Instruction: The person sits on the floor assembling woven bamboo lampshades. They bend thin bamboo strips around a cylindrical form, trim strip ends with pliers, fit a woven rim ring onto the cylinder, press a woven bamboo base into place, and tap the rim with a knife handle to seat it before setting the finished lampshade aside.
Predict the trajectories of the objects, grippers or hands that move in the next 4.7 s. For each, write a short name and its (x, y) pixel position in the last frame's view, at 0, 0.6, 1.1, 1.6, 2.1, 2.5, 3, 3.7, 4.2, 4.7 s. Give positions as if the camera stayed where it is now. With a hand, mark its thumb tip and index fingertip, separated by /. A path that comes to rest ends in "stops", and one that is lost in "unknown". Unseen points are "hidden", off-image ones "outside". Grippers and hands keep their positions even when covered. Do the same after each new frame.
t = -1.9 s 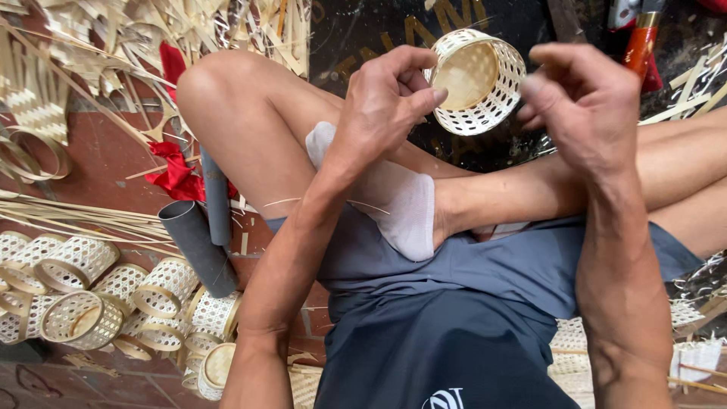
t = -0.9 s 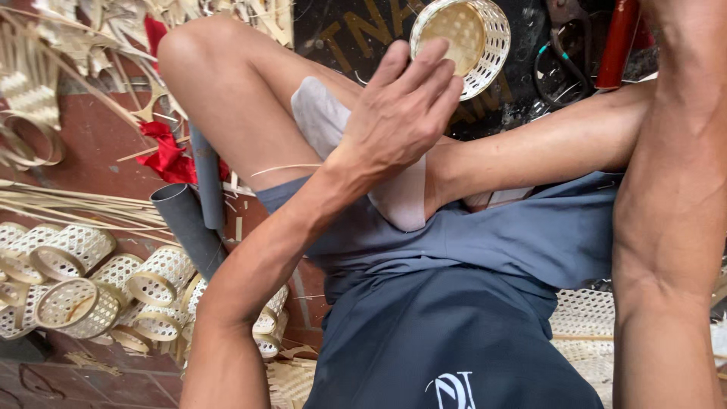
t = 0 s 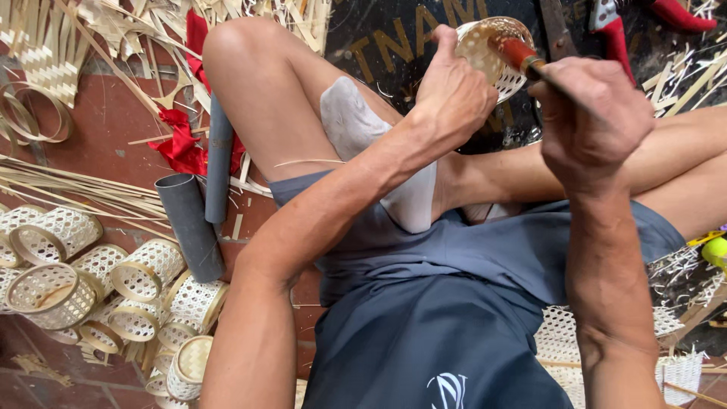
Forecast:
woven bamboo cylinder lampshade: (492, 59) (490, 60) (491, 55) (485, 59) (485, 52) (469, 57) (474, 75) (471, 80) (484, 71) (483, 74)
knife with red-orange wooden handle: (536, 68) (528, 65) (515, 59) (549, 78) (674, 59) (669, 63) (522, 125) (635, 45) (633, 94) (633, 94)
left hand: (474, 94)/(456, 110) (475, 89)/(458, 103) (475, 91)/(462, 99) (467, 91)/(451, 103) (465, 88)/(454, 97) (450, 105)/(448, 101) (448, 135)/(446, 127) (452, 128)/(456, 122) (447, 83)/(443, 56) (443, 112)/(439, 94)
right hand: (538, 78)/(547, 74) (528, 72)/(536, 73) (525, 65)/(529, 64) (541, 82)/(550, 73) (661, 69)/(688, 55) (634, 62)/(656, 48) (534, 130)/(554, 121) (394, 190)/(387, 180) (535, 102)/(552, 81) (461, 155)/(478, 135)

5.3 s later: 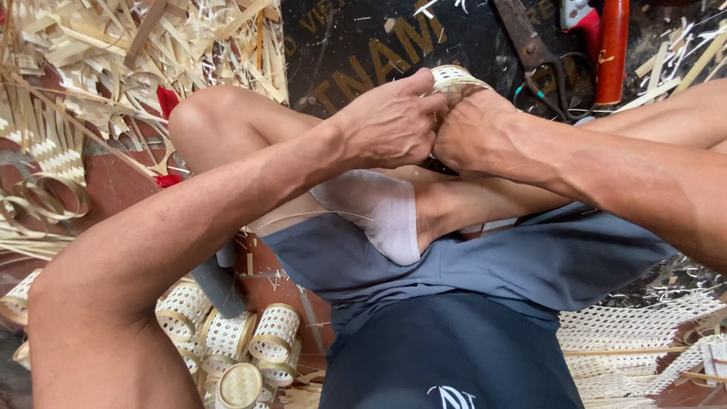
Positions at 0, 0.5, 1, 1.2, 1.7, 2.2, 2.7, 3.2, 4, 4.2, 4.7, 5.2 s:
woven bamboo cylinder lampshade: (457, 89) (464, 99) (479, 96) (485, 93) (485, 92) (505, 118) (485, 112) (484, 127) (482, 133) stops
thin bamboo strip: hidden hidden hidden hidden hidden hidden hidden (603, 195) (507, 255) (484, 243) (450, 282) (444, 296)
left hand: (410, 145)/(398, 131) (414, 151)/(418, 139) (430, 162)/(430, 150) (441, 162)/(439, 151) (440, 166)/(440, 153) (453, 161)/(454, 152) (446, 178)/(446, 167) (447, 175)/(443, 166) (445, 183)/(451, 157) (428, 189)/(429, 160) (443, 230)/(445, 222) (437, 241)/(440, 232)
right hand: (457, 154)/(455, 147) (442, 175)/(436, 161) (454, 165)/(470, 152) (457, 162)/(471, 144) (452, 153)/(472, 143) (531, 165)/(522, 139) (481, 164)/(489, 163) (615, 243)/(621, 235) (580, 218)/(569, 202) (543, 210)/(547, 191) (475, 235)/(477, 223) (469, 252)/(466, 239)

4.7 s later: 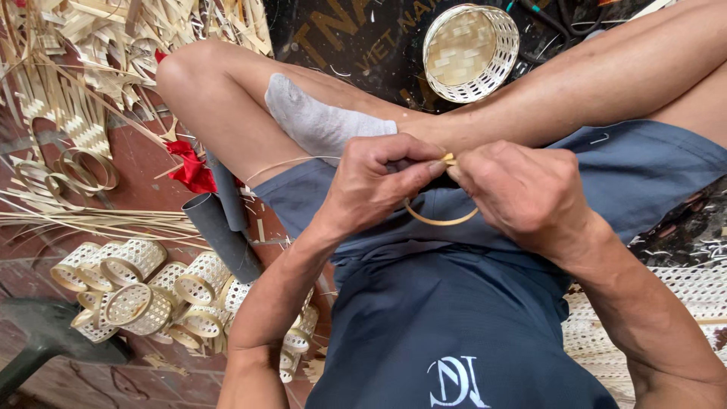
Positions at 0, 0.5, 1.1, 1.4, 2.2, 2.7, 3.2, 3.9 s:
thin bamboo strip: (441, 223) (439, 242) (484, 111) (498, 50) (526, 74) (561, 68) (499, 52) (505, 57)
left hand: (434, 169)/(438, 161) (429, 184)/(432, 173) (431, 41)/(432, 16) (443, 106)/(460, 92) (405, 80)/(418, 49) (398, 89)/(420, 63) (402, 98)/(424, 80) (418, 108)/(432, 91)
right hand: (464, 167)/(462, 149) (465, 192)/(460, 177) (576, 47)/(582, 33) (519, 122)/(508, 108) (667, 78)/(641, 60) (598, 210)/(575, 170) (547, 174)/(541, 149) (506, 158)/(512, 142)

